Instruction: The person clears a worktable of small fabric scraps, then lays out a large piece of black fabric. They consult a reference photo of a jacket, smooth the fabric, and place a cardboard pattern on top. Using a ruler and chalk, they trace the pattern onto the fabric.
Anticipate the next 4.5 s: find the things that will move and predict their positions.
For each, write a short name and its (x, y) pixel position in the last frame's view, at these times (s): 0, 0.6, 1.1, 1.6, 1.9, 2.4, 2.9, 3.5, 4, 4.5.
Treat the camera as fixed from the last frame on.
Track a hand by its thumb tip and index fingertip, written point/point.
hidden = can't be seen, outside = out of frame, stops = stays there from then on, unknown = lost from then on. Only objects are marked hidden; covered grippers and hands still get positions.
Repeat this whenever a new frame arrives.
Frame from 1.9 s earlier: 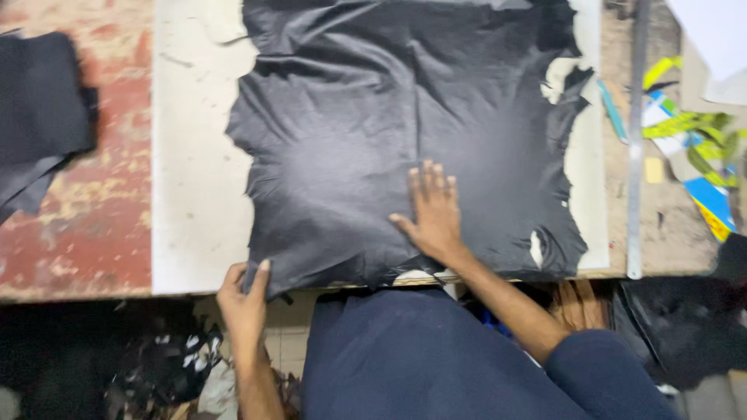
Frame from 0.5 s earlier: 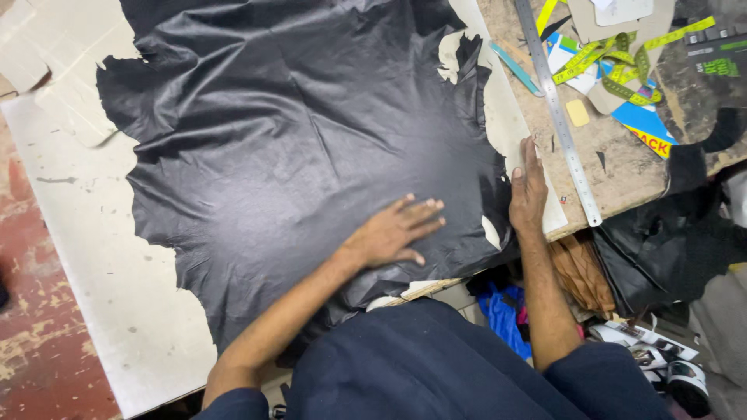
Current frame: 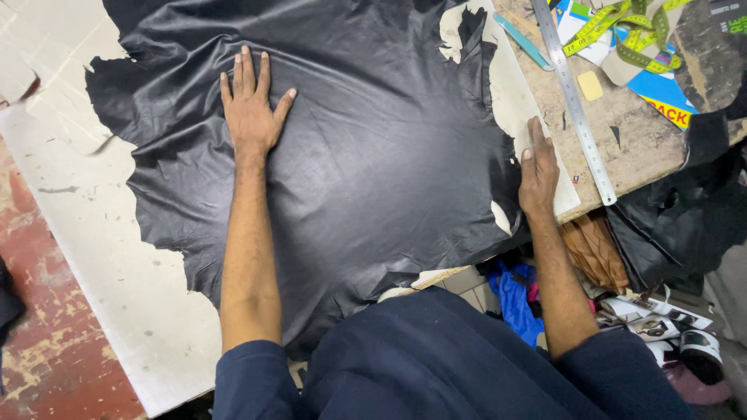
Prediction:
black leather hide: (327, 146) (325, 146) (327, 147) (319, 143) (320, 149) (331, 165) (338, 198) (357, 236) (351, 226) (352, 207)
left hand: (296, 92)/(263, 54) (295, 88)/(265, 55) (369, 225)/(349, 187) (223, 269)/(205, 280) (206, 268)/(200, 275) (205, 268)/(190, 270) (242, 359)/(234, 349) outside/(306, 416) (420, 313)/(398, 275) (300, 141)/(273, 105)
right hand: (529, 148)/(537, 119) (530, 144)/(538, 116) (525, 145)/(535, 120) (496, 151)/(517, 139) (499, 146)/(515, 137) (497, 141)/(511, 142) (526, 200)/(539, 200) (528, 296)/(537, 294) (437, 296)/(422, 279) (470, 158)/(478, 122)

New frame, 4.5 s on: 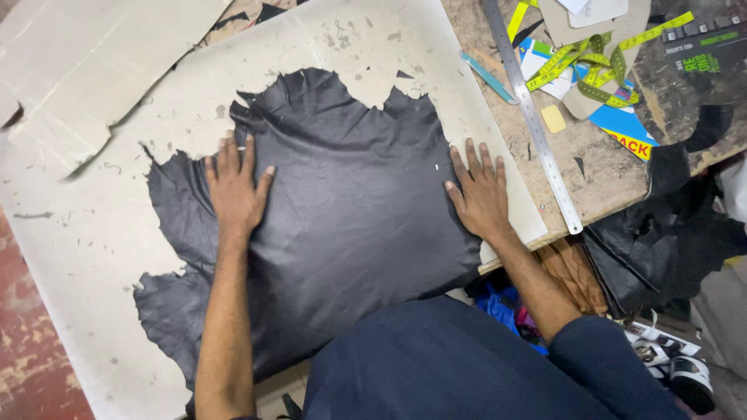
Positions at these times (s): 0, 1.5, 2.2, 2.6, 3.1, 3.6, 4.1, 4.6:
black leather hide: (327, 233) (332, 248) (329, 247) (332, 242) (334, 242) (329, 235) (324, 231) (309, 198)
left hand: (276, 169)/(251, 135) (294, 99)/(275, 71) (350, 101)/(338, 84) (335, 97)/(336, 89) (334, 74)/(328, 66) (349, 231)/(337, 188) (178, 241)/(139, 229) (499, 257)/(487, 210)
right hand: (442, 187)/(449, 152) (328, 100)/(308, 63) (366, 222)/(352, 173) (368, 226)/(356, 175) (403, 157)/(410, 111) (364, 274)/(359, 234) (459, 210)/(473, 173) (480, 213)/(495, 178)

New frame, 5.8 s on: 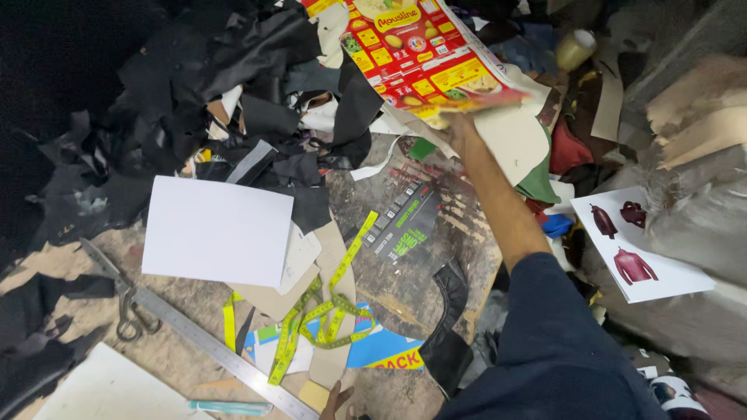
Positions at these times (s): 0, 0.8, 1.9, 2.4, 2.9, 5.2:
long cream cardboard sleeve pattern: hidden hidden hidden hidden (479, 169) (501, 112)
red and yellow Mousline cardboard pattern: (414, 58) (453, 64) (432, 37) (456, 62) (459, 68) (458, 89)
left hand: (357, 393)/(345, 371) (366, 384)/(364, 365) (450, 278)/(437, 251) (458, 279)/(436, 248) (461, 279)/(435, 246) (391, 250)/(428, 213)
right hand: (432, 97)/(437, 84) (503, 153)/(541, 143) (499, 56)/(504, 49) (541, 130)/(534, 127) (485, 161)/(530, 145) (446, 51)/outside

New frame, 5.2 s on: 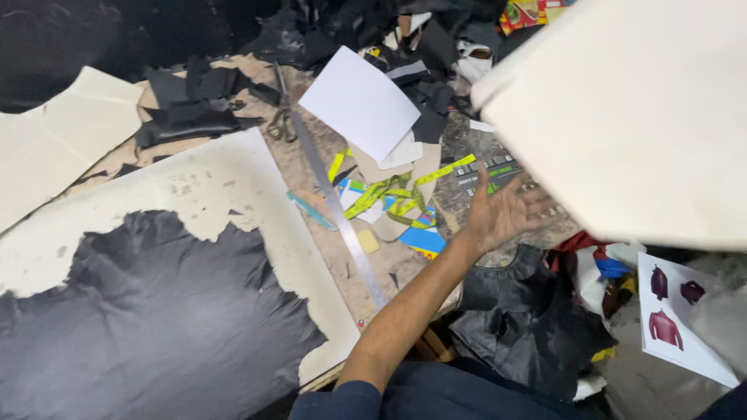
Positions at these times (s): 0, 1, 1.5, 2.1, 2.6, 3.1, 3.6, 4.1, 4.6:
long cream cardboard sleeve pattern: (630, 128) (63, 400) (122, 316) (122, 316) (122, 316) (122, 316) (122, 316) (122, 316) (60, 395)
white sheet with black jacket reference photos: (360, 103) (360, 103) (365, 99) (294, 41) (306, 122) (283, 139) stops
small white pattern card with handwriting: (403, 152) (403, 152) (403, 152) (403, 152) (403, 152) (403, 152) (399, 68) (437, 128) (398, 152)
left hand: (484, 175)/(526, 168) outside unknown
right hand: (639, 14)/outside (388, 189)/(381, 164) (359, 139)/(364, 103) (331, 86)/(323, 66) (345, 126)/(338, 104) (317, 147)/(324, 122) (427, 111)/(426, 78) (393, 127)/(404, 111) (348, 54)/(343, 52)

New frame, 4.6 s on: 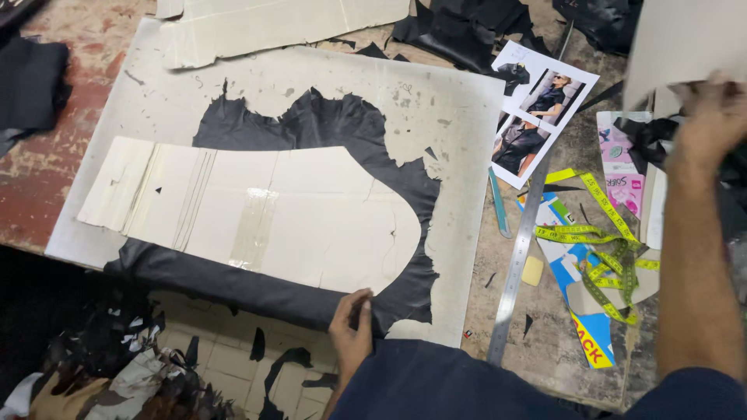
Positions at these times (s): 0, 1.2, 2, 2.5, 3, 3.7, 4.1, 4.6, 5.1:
long cream cardboard sleeve pattern: (251, 216) (249, 205) (268, 163) (255, 160) stops
Jordans cereal box pattern piece: (689, 47) (303, 295) (328, 234) (341, 232) (337, 230) (339, 235) (341, 234) (350, 237) (346, 238)
left hand: (366, 301)/(367, 287) (312, 198)/(303, 145) (306, 99)/(295, 71) (306, 270)/(305, 212) (304, 263)/(297, 212) (306, 261)/(299, 214) (308, 258)/(301, 213) (314, 258)/(308, 214) (316, 258)/(310, 213)
right hand: (706, 69)/(699, 62) (322, 325)/(361, 308) (369, 261)/(380, 230) (377, 252)/(388, 223) (373, 252)/(381, 222) (377, 256)/(383, 225) (380, 254)/(383, 224) (412, 275)/(414, 257) (452, 264)/(474, 246)

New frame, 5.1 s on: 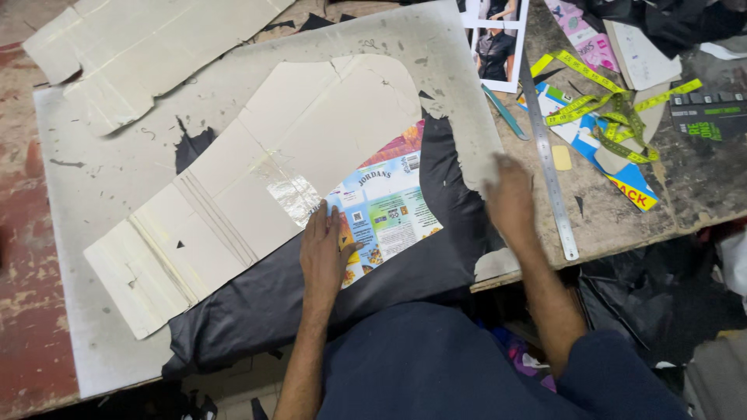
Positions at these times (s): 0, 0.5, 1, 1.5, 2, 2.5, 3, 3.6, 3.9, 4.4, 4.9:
long steel ruler: (546, 154) (543, 159) (596, 81) (418, 124) (380, 85) (382, 80) (393, 70) (392, 73) (395, 72) (393, 72) (383, 73)
left hand: (360, 247)/(333, 208) (351, 236)/(335, 207) (319, 218)/(310, 200) (264, 164)/(250, 148) (274, 173)/(260, 160) (280, 165)/(268, 155) (300, 151)/(289, 140) (301, 163)/(295, 150) stops
right hand: (485, 187)/(498, 161) (541, 186)/(558, 185) (616, 161)/(620, 156) (493, 113)/(509, 114) (432, 58)/(432, 51) (437, 65)/(427, 52) (453, 42)/(443, 37) (463, 38)/(452, 30) (468, 34)/(458, 25) (468, 35)/(457, 25) (468, 67)/(455, 42)

